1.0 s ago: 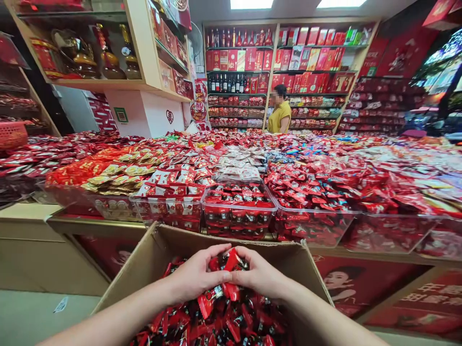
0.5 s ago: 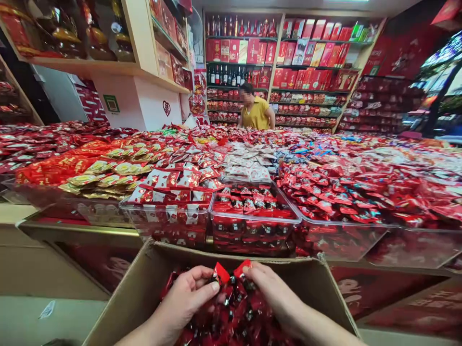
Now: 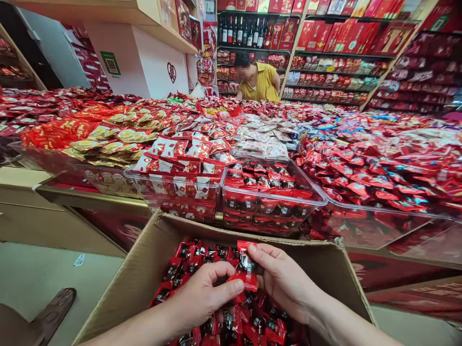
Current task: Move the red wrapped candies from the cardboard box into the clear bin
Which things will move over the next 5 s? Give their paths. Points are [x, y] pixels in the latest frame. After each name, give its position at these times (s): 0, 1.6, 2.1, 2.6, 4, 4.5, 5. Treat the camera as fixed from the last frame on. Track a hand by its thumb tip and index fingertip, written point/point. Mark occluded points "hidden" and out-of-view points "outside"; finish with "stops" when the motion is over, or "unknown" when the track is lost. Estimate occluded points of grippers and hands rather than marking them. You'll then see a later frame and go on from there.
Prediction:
red and black wrapped candy: [246, 264] [235, 180] [232, 181] [228, 181] hidden hidden hidden
red and black wrapped candy: hidden hidden hidden hidden [218, 237] [253, 149] [243, 170]
right hand: [250, 250]/[241, 249] [241, 173]/[238, 174] [237, 177]/[236, 182] [237, 183]/[232, 185] [233, 242]/[239, 236] [263, 158]/[269, 162] [239, 166]/[244, 167]

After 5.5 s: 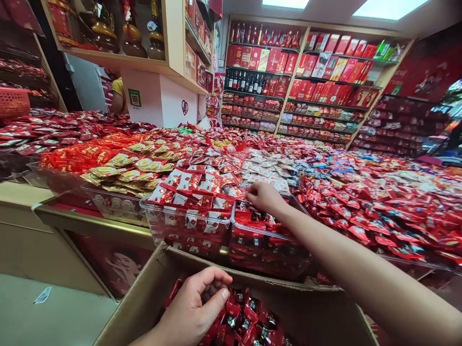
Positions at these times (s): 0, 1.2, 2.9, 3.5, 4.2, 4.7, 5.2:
red and black wrapped candy: hidden hidden hidden [244, 305] [230, 290] [233, 293] [267, 187]
left hand: [230, 291]/[231, 289] [233, 303]/[237, 305] outside [247, 327]/[253, 320] [242, 305]/[239, 274] [241, 306]/[235, 277] [220, 277]/[224, 266]
right hand: [248, 195]/[248, 198] [248, 204]/[260, 203] outside [250, 319]/[245, 292] [252, 328]/[249, 313] [244, 307]/[248, 308] [274, 195]/[277, 199]

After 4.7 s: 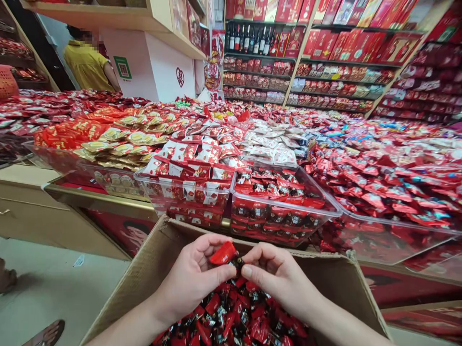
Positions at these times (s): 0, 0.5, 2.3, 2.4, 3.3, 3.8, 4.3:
red and black wrapped candy: [230, 257] [268, 154] hidden hidden hidden hidden hidden
red and black wrapped candy: hidden hidden hidden hidden [247, 263] [257, 234] [266, 177]
left hand: [237, 267]/[232, 243] [217, 243]/[221, 233] unknown
right hand: [240, 268]/[245, 269] [275, 162]/[279, 166] [235, 321]/[228, 319] [237, 320]/[231, 313] [246, 261]/[249, 262] [269, 240]/[277, 235] [262, 183]/[272, 173]

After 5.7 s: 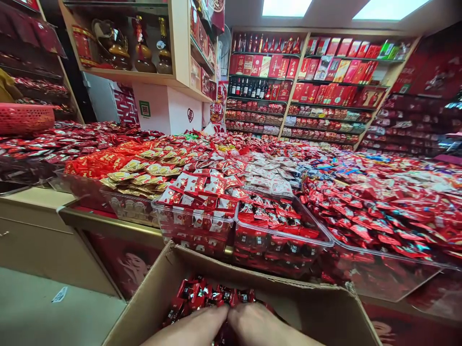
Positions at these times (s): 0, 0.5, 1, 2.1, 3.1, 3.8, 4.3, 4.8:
red and black wrapped candy: hidden [244, 293] [243, 286] [276, 213] hidden hidden hidden hidden
red and black wrapped candy: hidden hidden hidden hidden hidden [235, 313] [239, 300] [243, 287]
left hand: outside/[233, 339] [249, 308]/[251, 298] [244, 300]/[249, 281] [240, 304]/[243, 305] outside/[230, 338] [244, 332]/[231, 319] [246, 300]/[240, 302] [238, 276]/[245, 284]
right hand: [232, 343]/outside [250, 281]/[244, 278] [251, 274]/[251, 289] [282, 215]/[278, 215] [282, 207]/[276, 203] unknown

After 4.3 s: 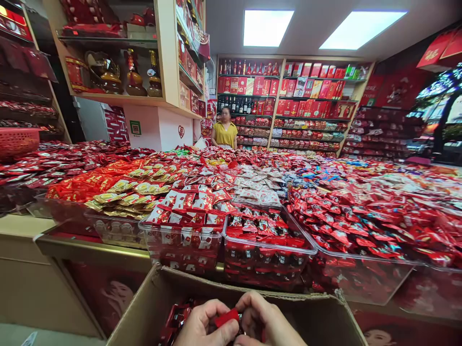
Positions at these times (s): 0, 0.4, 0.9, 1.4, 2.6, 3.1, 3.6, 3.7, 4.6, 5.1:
red and black wrapped candy: [231, 322] [234, 306] [232, 303] [249, 288] hidden hidden hidden hidden hidden hidden
red and black wrapped candy: hidden hidden hidden hidden hidden hidden [228, 330] [223, 320] [233, 298] [234, 292]
left hand: [237, 321]/[232, 324] [228, 295]/[236, 303] [233, 306]/[236, 309] [229, 302]/[234, 317] unknown
right hand: outside/[238, 320] [245, 306]/[248, 311] [246, 303]/[251, 310] [271, 296]/[262, 291] outside unknown

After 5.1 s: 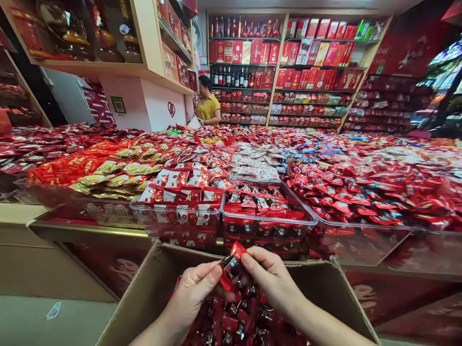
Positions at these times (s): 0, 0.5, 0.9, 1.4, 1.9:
red and black wrapped candy: [232, 265] [227, 272] [230, 268] [230, 263] [283, 195]
left hand: [226, 268]/[239, 270] [216, 262]/[236, 267] [231, 280]/[226, 257] [226, 279]/[218, 275] [223, 286]/[225, 289]
right hand: [241, 256]/[237, 268] [239, 263]/[235, 272] [235, 272]/[239, 264] [235, 287]/[236, 273] [286, 205]/[282, 203]

